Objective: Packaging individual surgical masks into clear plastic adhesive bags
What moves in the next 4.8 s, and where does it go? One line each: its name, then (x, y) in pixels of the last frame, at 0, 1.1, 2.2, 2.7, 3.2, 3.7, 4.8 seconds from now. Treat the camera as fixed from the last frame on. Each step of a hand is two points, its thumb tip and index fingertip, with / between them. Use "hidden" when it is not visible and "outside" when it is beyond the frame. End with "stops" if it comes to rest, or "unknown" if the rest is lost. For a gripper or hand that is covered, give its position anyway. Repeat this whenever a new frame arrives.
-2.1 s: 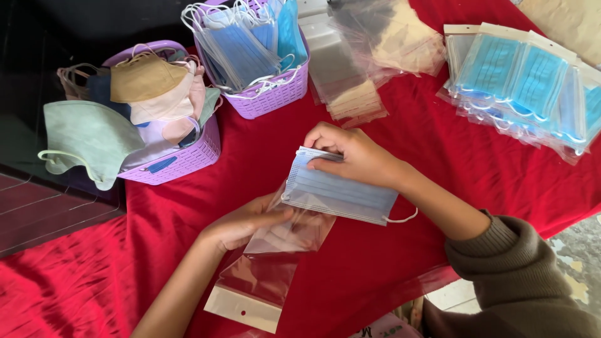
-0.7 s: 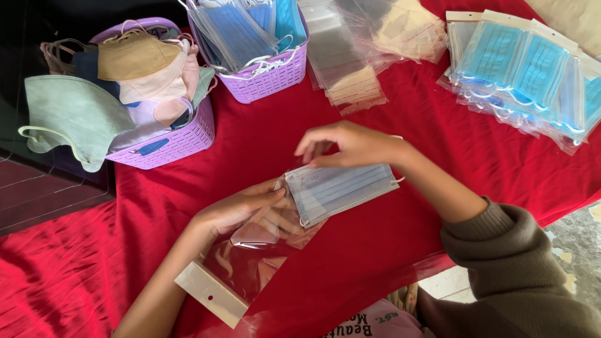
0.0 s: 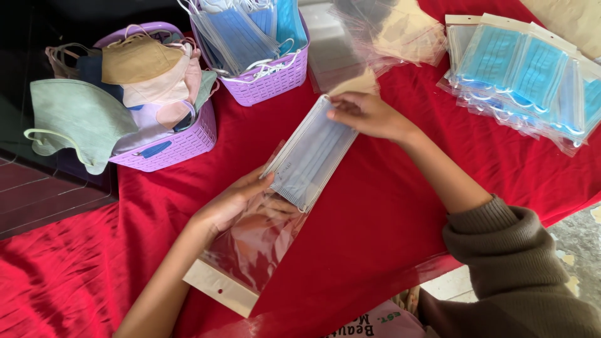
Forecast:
light blue surgical mask: (313, 153) (294, 186) (287, 209) (285, 212) (294, 164) (289, 175) (574, 65)
clear plastic bag with white header: (255, 235) (269, 231) (280, 231) (280, 225) (289, 174) (279, 179) (581, 59)
left hand: (277, 174)/(286, 157) (276, 176)/(280, 165) (289, 170)/(293, 152) (278, 167)/(279, 154) (272, 170)/(256, 131) (294, 194)/(283, 157) (291, 187)/(286, 149)
right hand: (331, 113)/(329, 100) (312, 157)/(312, 150) (306, 172)/(309, 177) (302, 162)/(296, 150) (317, 121)/(311, 118) (299, 164)/(288, 137) (584, 104)/outside

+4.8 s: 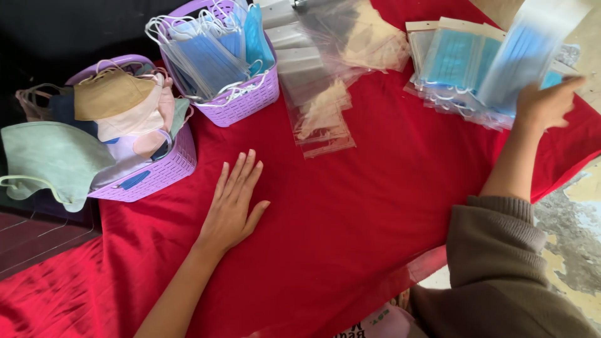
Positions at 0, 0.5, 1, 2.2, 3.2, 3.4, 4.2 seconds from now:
light blue surgical mask: (521, 58) (511, 91) stops
clear plastic bag with white header: (526, 52) (512, 89) stops
light blue surgical mask: (207, 62) (207, 62) (207, 62) (208, 55) (294, 217) (295, 210) (293, 212)
clear plastic bag with white header: hidden hidden (311, 98) (311, 98) (314, 108) (312, 107) (274, 210)
left hand: (269, 200)/(261, 163) (265, 196)/(257, 159) (244, 165)/(234, 133) (196, 63)/(196, 61) (254, 196)/(285, 195) (240, 183)/(274, 179) (272, 190)/(284, 199)
right hand: (538, 91)/(562, 81) (496, 70)/(506, 31) (319, 159)/(311, 132) (328, 141)/(318, 129) (324, 133)/(323, 133) (326, 126)/(328, 127) (298, 122)/(289, 134)

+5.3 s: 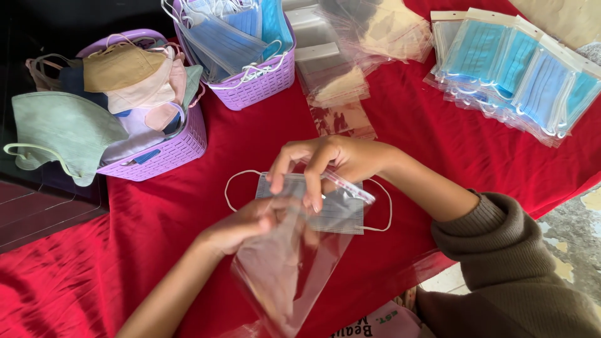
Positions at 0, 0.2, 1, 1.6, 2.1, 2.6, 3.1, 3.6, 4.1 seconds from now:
light blue surgical mask: (310, 204) (310, 204) (317, 192) (346, 148) (373, 131) (368, 130) (361, 136) (359, 154) (359, 165)
clear plastic bag with white header: (296, 249) (268, 244) (253, 218) (267, 207) (277, 203) (276, 203) (280, 208) (275, 215) (272, 221)
left hand: (264, 222)/(303, 204) (253, 216)/(277, 221) (255, 192)/(258, 194) (262, 168)/(269, 163) (288, 151)/(302, 152) (295, 161)/(305, 150) (297, 163)/(309, 153) (300, 166)/(310, 158) (306, 166)/(315, 164)
right hand: (311, 209)/(316, 211) (282, 174)/(258, 126) (291, 184)/(285, 171) (319, 131)/(315, 117) (346, 118)/(343, 105) (337, 117)/(342, 108) (335, 123)/(331, 109) (327, 144)/(322, 131) (318, 150)/(318, 147)

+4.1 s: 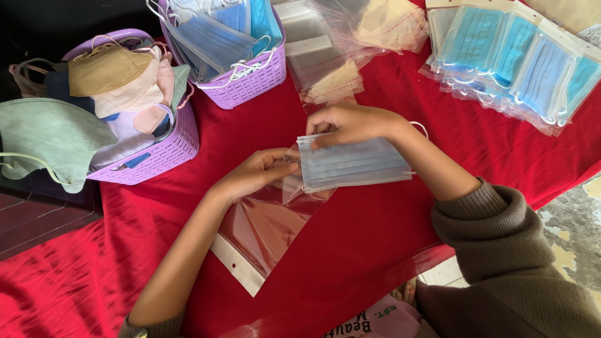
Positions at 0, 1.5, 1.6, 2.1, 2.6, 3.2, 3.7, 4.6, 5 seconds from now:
light blue surgical mask: (354, 161) (327, 112) (325, 112) (317, 146) (312, 149) (299, 174) (292, 183) (284, 170) (282, 170)
clear plastic bag with white header: (268, 221) (280, 193) (280, 195) (283, 198) (287, 198) (290, 196) (288, 190) (275, 184) (275, 179)
left hand: (300, 164)/(310, 161) (291, 144)/(300, 141) (289, 146)/(298, 142) (297, 147)/(308, 147) (293, 145)/(302, 141) (291, 137)/(298, 128) (281, 131)/(285, 117) (306, 162)/(274, 134) (299, 155)/(271, 131)
right hand: (312, 147)/(312, 144) (340, 69)/(342, 51) (337, 83)/(334, 61) (326, 115)/(313, 103) (319, 115)/(321, 106) (308, 133)/(302, 108) (299, 129)/(296, 130) (287, 152)/(274, 125) (287, 152)/(274, 125)

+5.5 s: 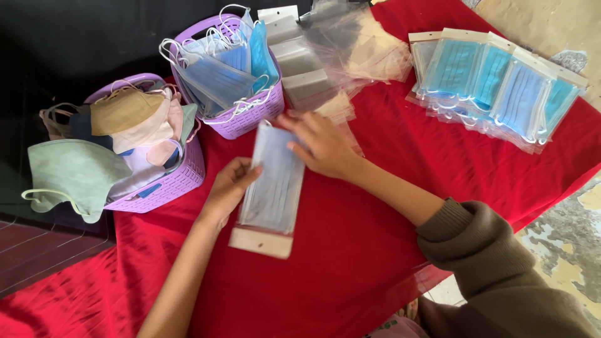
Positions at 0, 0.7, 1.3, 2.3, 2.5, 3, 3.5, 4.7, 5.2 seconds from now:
light blue surgical mask: (273, 178) (281, 139) (480, 50) (480, 67) stops
clear plastic bag with white header: (271, 188) (288, 150) (475, 55) (475, 69) stops
light blue surgical mask: (218, 81) (218, 81) (218, 81) (224, 69) (226, 66) (200, 11) (324, 163) (329, 192) (329, 192)
clear plastic bag with white header: (322, 103) (322, 103) (322, 103) (322, 103) (322, 103) (332, 113) (336, 117) (314, 235) (283, 233)
left hand: (261, 169)/(260, 163) (253, 157)/(256, 149) (261, 164)/(266, 152) (207, 86)/(214, 82) (216, 76)/(218, 76) (179, 23)/(163, 39) (290, 164)/(311, 151) (282, 218)/(281, 222) (297, 209)/(297, 199)
right hand: (288, 145)/(278, 119) (308, 147)/(302, 138) (499, 62)/(498, 55) (331, 126)/(338, 105) (329, 130)/(339, 104) (345, 118)/(355, 85) (359, 116)/(360, 89) (309, 206)/(283, 201) (309, 199)/(290, 185)

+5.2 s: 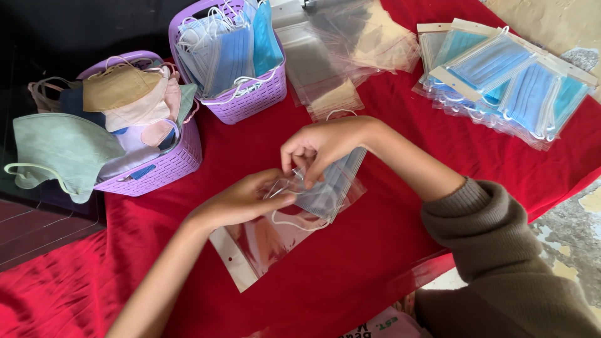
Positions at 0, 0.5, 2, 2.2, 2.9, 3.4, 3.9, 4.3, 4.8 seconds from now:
light blue surgical mask: (331, 183) (331, 183) (322, 173) (322, 176) (325, 176) (334, 167) (335, 168) (331, 169) (361, 118)
clear plastic bag with white header: (282, 221) (252, 216) (261, 205) (262, 205) (256, 212) (245, 205) (263, 219) (267, 223) (269, 217)
left hand: (295, 201)/(296, 191) (277, 187)/(271, 187) (277, 169)/(280, 169) (273, 170)/(275, 169) (276, 176)/(275, 172) (261, 171)/(252, 179) (279, 186)/(285, 166) (284, 188)/(285, 187) (287, 187)/(283, 180)
right hand: (308, 190)/(289, 176) (296, 151)/(282, 160) (299, 160)/(296, 153) (295, 166)/(291, 159) (292, 164)/(289, 156) (308, 153)/(305, 148) (298, 164)/(301, 154) (298, 164)/(293, 155) (328, 99)/(327, 89)

